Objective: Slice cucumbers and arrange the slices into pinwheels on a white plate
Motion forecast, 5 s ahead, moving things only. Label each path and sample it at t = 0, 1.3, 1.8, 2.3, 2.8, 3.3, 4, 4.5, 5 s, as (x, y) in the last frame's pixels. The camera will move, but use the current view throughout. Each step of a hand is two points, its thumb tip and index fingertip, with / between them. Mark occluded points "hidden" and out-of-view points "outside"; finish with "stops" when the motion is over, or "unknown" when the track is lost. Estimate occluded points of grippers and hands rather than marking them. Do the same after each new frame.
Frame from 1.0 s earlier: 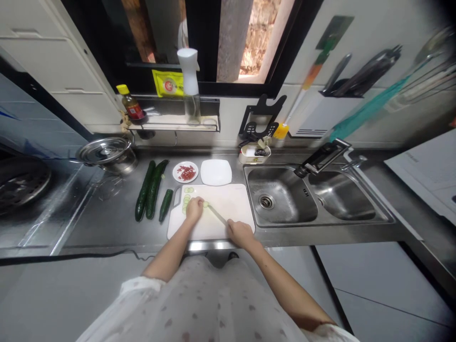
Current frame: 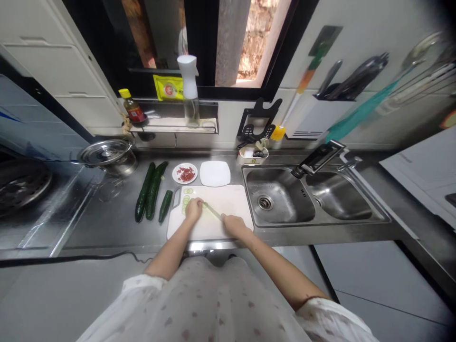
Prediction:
kitchen knife: (220, 219) (220, 218) (219, 217) (223, 220) (228, 224) (234, 215) (230, 212) stops
cucumber slice: (204, 205) (204, 205) (203, 205) (206, 206) (207, 206) (205, 207) (186, 214) stops
left hand: (199, 203)/(202, 202) (199, 203)/(202, 202) (199, 203)/(202, 202) (200, 204)/(203, 202) (203, 205)/(204, 203) (201, 206)/(203, 205) (183, 214)/(184, 212) (181, 214)/(183, 213) (184, 207)/(185, 204)
right hand: (226, 220)/(224, 221) (227, 223)/(224, 222) (226, 220)/(223, 221) (231, 223)/(226, 222) (235, 228)/(233, 228) (237, 219)/(236, 219) (233, 216)/(233, 216) stops

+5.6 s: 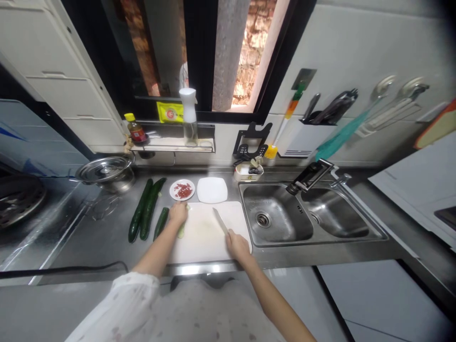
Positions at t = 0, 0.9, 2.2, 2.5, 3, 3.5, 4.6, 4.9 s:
kitchen knife: (226, 232) (226, 231) (224, 242) (223, 243) (222, 243) (220, 241) stops
cucumber slice: (187, 207) (203, 221) (203, 224) stops
left hand: (186, 208)/(186, 206) (200, 220)/(200, 219) stops
right hand: (228, 234)/(229, 234) (228, 234)/(228, 234) (230, 246)/(229, 244) (229, 246)/(228, 245) (228, 250)/(225, 246) (226, 250)/(223, 245) (227, 248)/(223, 246) (226, 245)/(221, 243)

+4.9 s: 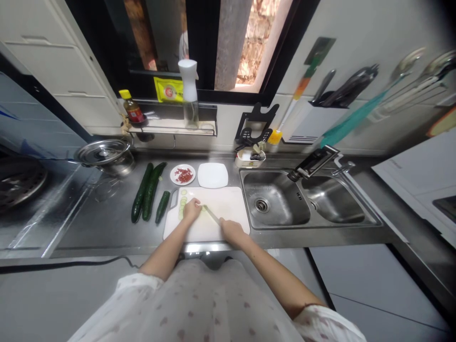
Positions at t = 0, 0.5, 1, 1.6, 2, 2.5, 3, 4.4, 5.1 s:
kitchen knife: (219, 221) (218, 220) (219, 219) (218, 219) (219, 219) (220, 220) (230, 218) (224, 210) (223, 211)
cucumber slice: (204, 208) (204, 207) (203, 208) (203, 208) (203, 208) (204, 209) (205, 207) (180, 220) (180, 219)
left hand: (199, 206)/(199, 203) (199, 206)/(199, 203) (200, 206)/(199, 203) (199, 206)/(199, 203) (199, 206)/(199, 204) (199, 206)/(199, 203) (201, 208)/(202, 207) (180, 219)/(179, 219) (177, 219)/(179, 217)
right hand: (225, 227)/(221, 225) (224, 224)/(221, 223) (225, 223)/(221, 221) (224, 224)/(221, 222) (225, 224)/(222, 222) (226, 226)/(223, 223) (233, 222)/(233, 222) (227, 214)/(227, 214) (225, 215)/(226, 215)

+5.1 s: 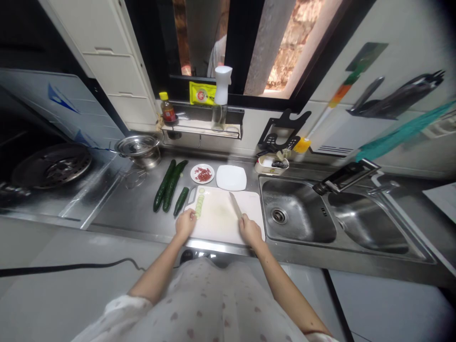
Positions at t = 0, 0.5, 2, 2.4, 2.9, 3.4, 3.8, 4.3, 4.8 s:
kitchen knife: (239, 215) (240, 215) (240, 215) (239, 215) (240, 216) (244, 230) (239, 233) (237, 232) (235, 229)
cucumber slice: (202, 191) (202, 191) (208, 192) (223, 213) stops
left hand: (193, 216)/(195, 214) (196, 205)/(197, 205) (209, 192)/(209, 192) (220, 211)/(222, 211) (217, 211)/(218, 206) stops
right hand: (241, 219)/(241, 220) (242, 219)/(242, 217) (242, 220)/(242, 218) (242, 220)/(242, 219) (242, 221)/(243, 220) (250, 236)/(249, 236) (245, 240)/(244, 238) (243, 241)/(240, 237) (241, 238)/(237, 234)

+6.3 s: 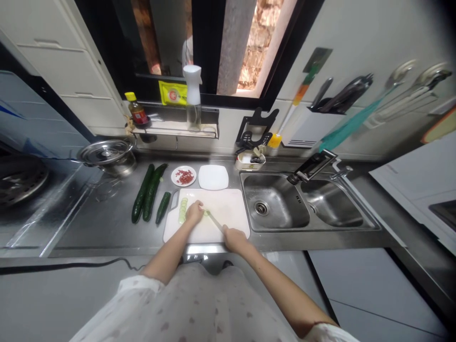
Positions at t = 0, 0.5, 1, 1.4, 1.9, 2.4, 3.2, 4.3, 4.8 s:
kitchen knife: (222, 228) (222, 229) (221, 226) (221, 225) (221, 224) (221, 227) (230, 220) (231, 217) (241, 217)
cucumber slice: (207, 213) (206, 213) (206, 212) (206, 213) (205, 212) (206, 212) (207, 212) (181, 225) (181, 225)
left hand: (200, 210)/(202, 205) (200, 210)/(201, 205) (201, 210)/(202, 205) (200, 210)/(202, 205) (201, 210)/(202, 205) (202, 211)/(203, 206) (205, 212)/(205, 211) (177, 225)/(179, 224) unknown
right hand: (227, 235)/(224, 232) (229, 236)/(225, 233) (226, 233)/(223, 230) (228, 233)/(224, 230) (228, 232)/(224, 228) (228, 234)/(224, 230) (229, 224)/(227, 223) (230, 219)/(229, 219) (239, 212)/(240, 212)

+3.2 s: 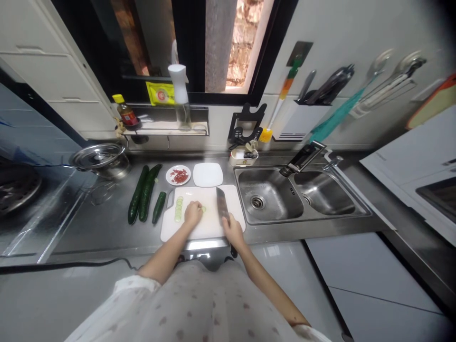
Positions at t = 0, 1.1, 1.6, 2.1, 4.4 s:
kitchen knife: (225, 215) (226, 212) (237, 212) (236, 212) hidden
white square plate: (208, 175) (208, 175) (208, 175) (208, 175) (208, 186)
cucumber slice: (203, 209) (178, 223) (178, 223) (178, 223) hidden
left hand: (201, 209)/(201, 208) (174, 223)/(176, 222) unknown
right hand: (225, 218)/(223, 217) (225, 213)/(225, 214) (235, 207)/(236, 206) (235, 209)/(239, 208) unknown

